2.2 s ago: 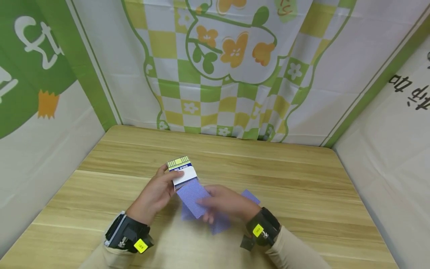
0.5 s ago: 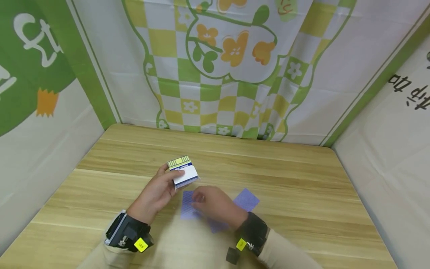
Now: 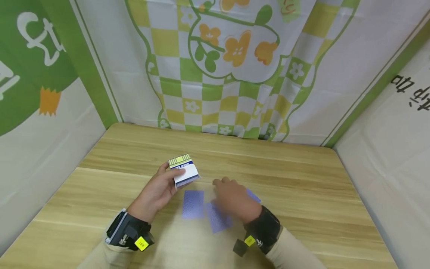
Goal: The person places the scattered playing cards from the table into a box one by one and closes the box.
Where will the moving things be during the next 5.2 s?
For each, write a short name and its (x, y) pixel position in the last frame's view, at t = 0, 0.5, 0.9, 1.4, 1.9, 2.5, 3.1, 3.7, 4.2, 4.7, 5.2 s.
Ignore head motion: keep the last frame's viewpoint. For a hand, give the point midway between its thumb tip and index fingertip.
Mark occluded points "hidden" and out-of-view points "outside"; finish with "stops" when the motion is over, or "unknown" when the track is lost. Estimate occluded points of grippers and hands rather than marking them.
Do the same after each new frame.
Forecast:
blue-backed playing card: (251, 198) (243, 204) (245, 205) (246, 207) (246, 206) (247, 206) (248, 205) stops
right hand: (208, 190) (235, 201) (239, 204) (241, 202) (243, 202) stops

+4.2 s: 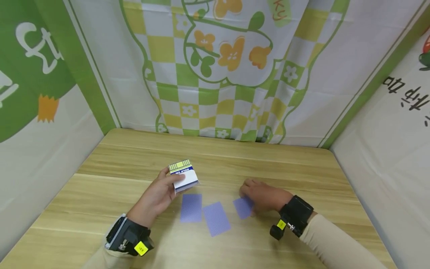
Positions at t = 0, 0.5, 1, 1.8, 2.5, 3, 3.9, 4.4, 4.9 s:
blue-backed playing card: (245, 207) (245, 207) (247, 206) (246, 204) (245, 207) (238, 200) (196, 204) (194, 197) hidden
right hand: (241, 204) (241, 204) (242, 205) (239, 202) (241, 204) (229, 202) (191, 207) (190, 196) (189, 194)

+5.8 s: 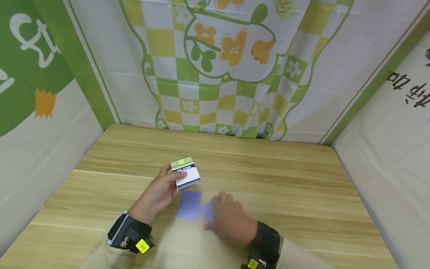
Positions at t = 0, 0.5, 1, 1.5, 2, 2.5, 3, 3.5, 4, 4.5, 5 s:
blue-backed playing card: (210, 212) (227, 202) (240, 185) (242, 178) (242, 178) (243, 176) (245, 176) (245, 175) (222, 195) (197, 198) (192, 194)
right hand: (205, 213) (222, 200) (235, 182) (238, 177) (238, 176) (242, 176) (242, 175) (241, 174) (218, 192) (198, 197) (192, 195)

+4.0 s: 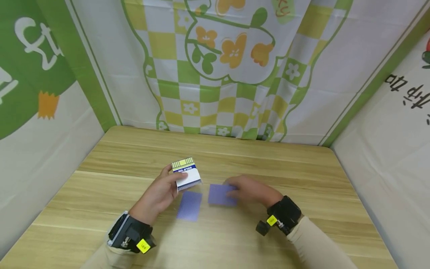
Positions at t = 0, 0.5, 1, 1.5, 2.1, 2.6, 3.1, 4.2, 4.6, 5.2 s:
blue-backed playing card: (223, 195) (199, 198) (195, 194) (191, 186) (191, 185) hidden hidden hidden hidden hidden
blue-backed playing card: (189, 206) (189, 206) (189, 206) (189, 206) (189, 206) (189, 206) (189, 206) (183, 216) (183, 225) (183, 226)
right hand: (219, 193) (199, 197) (193, 196) (189, 192) (188, 188) (190, 184) (188, 193) (176, 212) (177, 222) (180, 222)

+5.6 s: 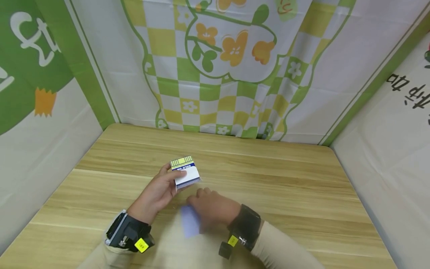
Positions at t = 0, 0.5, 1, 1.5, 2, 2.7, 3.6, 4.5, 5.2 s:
blue-backed playing card: (191, 221) (193, 218) (194, 222) (198, 203) (199, 199) (198, 192) (196, 190) (192, 185) hidden
right hand: (189, 217) (192, 217) (189, 218) (195, 198) (199, 192) (198, 189) (195, 192) (194, 183) (201, 173)

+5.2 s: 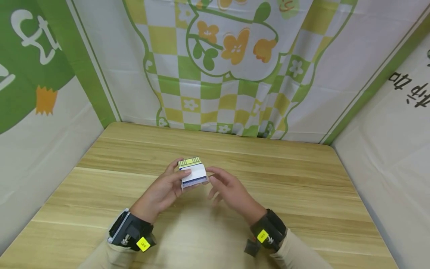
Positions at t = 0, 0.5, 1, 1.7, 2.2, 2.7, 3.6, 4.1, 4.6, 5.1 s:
playing card box: (193, 172) (197, 173) (200, 176) (204, 185) (205, 190) (205, 191) (205, 194) (210, 204) (211, 205) (215, 202)
left hand: (181, 163) (183, 166) (190, 168) (197, 174) (200, 178) (202, 181) (202, 188) (202, 192) (199, 208) (199, 210)
right hand: (202, 172) (202, 173) (204, 174) (207, 178) (209, 177) (207, 179) (207, 187) (211, 189) (209, 204) (214, 210)

